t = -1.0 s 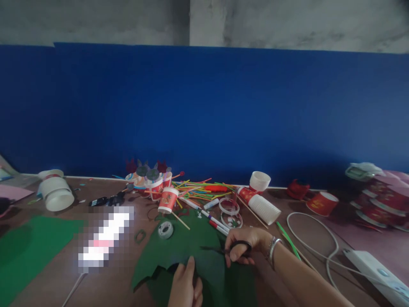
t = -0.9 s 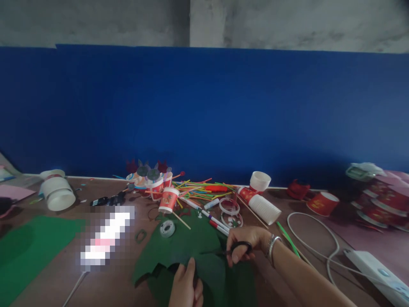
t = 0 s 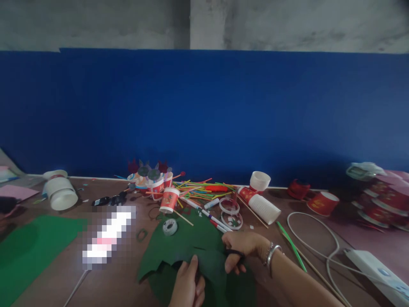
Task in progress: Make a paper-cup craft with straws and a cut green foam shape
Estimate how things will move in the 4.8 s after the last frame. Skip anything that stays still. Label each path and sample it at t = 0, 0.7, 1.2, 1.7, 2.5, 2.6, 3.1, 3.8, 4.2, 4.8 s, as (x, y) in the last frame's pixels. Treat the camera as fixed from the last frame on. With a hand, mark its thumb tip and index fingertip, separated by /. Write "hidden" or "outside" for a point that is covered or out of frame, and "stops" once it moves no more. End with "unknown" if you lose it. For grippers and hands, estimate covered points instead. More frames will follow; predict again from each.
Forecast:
black-handled scissors: (226, 252) (227, 251) (228, 254) (239, 269) (219, 230) (218, 230) (232, 239) (219, 232) (209, 222) (214, 222)
large green foam sheet: (185, 247) (184, 246) (187, 245) (194, 246) (199, 201) (199, 202) (189, 198) (200, 202) (202, 203) (206, 205)
left hand: (197, 250)/(196, 272) (198, 250)/(193, 271) (198, 247)/(203, 281) (205, 252)/(197, 270) (206, 213)/(196, 227) (207, 216)/(199, 226) (192, 203)/(184, 219) (197, 208)/(196, 215) (202, 212)/(202, 217) (202, 211)/(203, 213)
right hand: (227, 274)/(233, 269) (219, 267)/(221, 266) (219, 268)/(217, 265) (236, 285)/(223, 276) (214, 229)/(207, 216) (213, 234)/(207, 228) (232, 243)/(225, 241) (217, 235)/(213, 241) (205, 225)/(205, 229) (208, 225)/(209, 229)

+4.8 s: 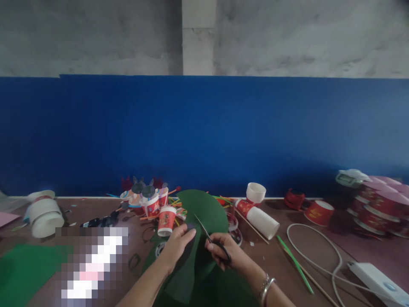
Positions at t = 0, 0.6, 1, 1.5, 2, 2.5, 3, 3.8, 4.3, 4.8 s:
black-handled scissors: (212, 241) (215, 248) (215, 254) (215, 238) (220, 231) (203, 250) (206, 245) stops
large green foam sheet: (201, 223) (205, 242) (206, 252) (198, 280) stops
small green foam cutout: hidden (191, 243) (191, 252) (189, 237) (198, 235) (188, 228) (191, 230) (193, 232) stops
left hand: (199, 229)/(200, 231) (199, 245)/(196, 250) (200, 254)/(192, 259) (196, 231)/(191, 238) (204, 236)/(200, 248) (190, 227)/(192, 239) (194, 233)/(198, 242) (197, 234)/(202, 246) (198, 236)/(202, 252) unknown
right hand: (206, 245)/(208, 249) (212, 260)/(213, 259) (213, 269)/(213, 265) (210, 251)/(208, 246) (211, 236)/(213, 227) (195, 256)/(195, 254) (199, 249)/(200, 253) stops

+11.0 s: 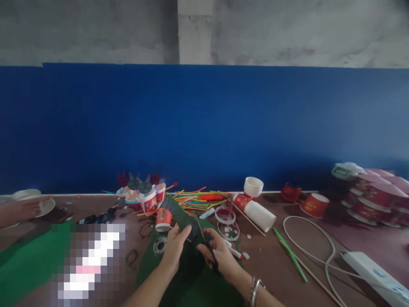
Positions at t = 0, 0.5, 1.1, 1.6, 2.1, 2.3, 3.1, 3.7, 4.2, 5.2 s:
left hand: (193, 226)/(193, 226) (194, 226)/(195, 223) (194, 224)/(196, 223) (198, 229)/(196, 235) (197, 228)/(194, 235) (196, 227)/(193, 235) (196, 228)/(192, 237) (196, 228)/(191, 239) (195, 226)/(193, 236) (192, 226)/(188, 234)

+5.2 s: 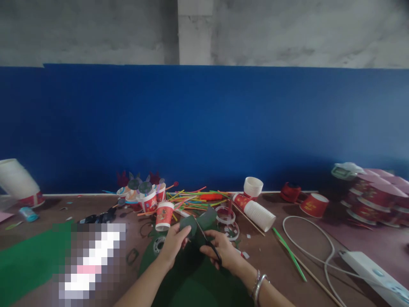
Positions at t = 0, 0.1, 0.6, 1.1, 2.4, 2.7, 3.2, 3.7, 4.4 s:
right hand: (199, 248)/(201, 239) (199, 246)/(200, 240) (198, 245)/(196, 247) (198, 246)/(197, 247) (195, 245)/(200, 249) stops

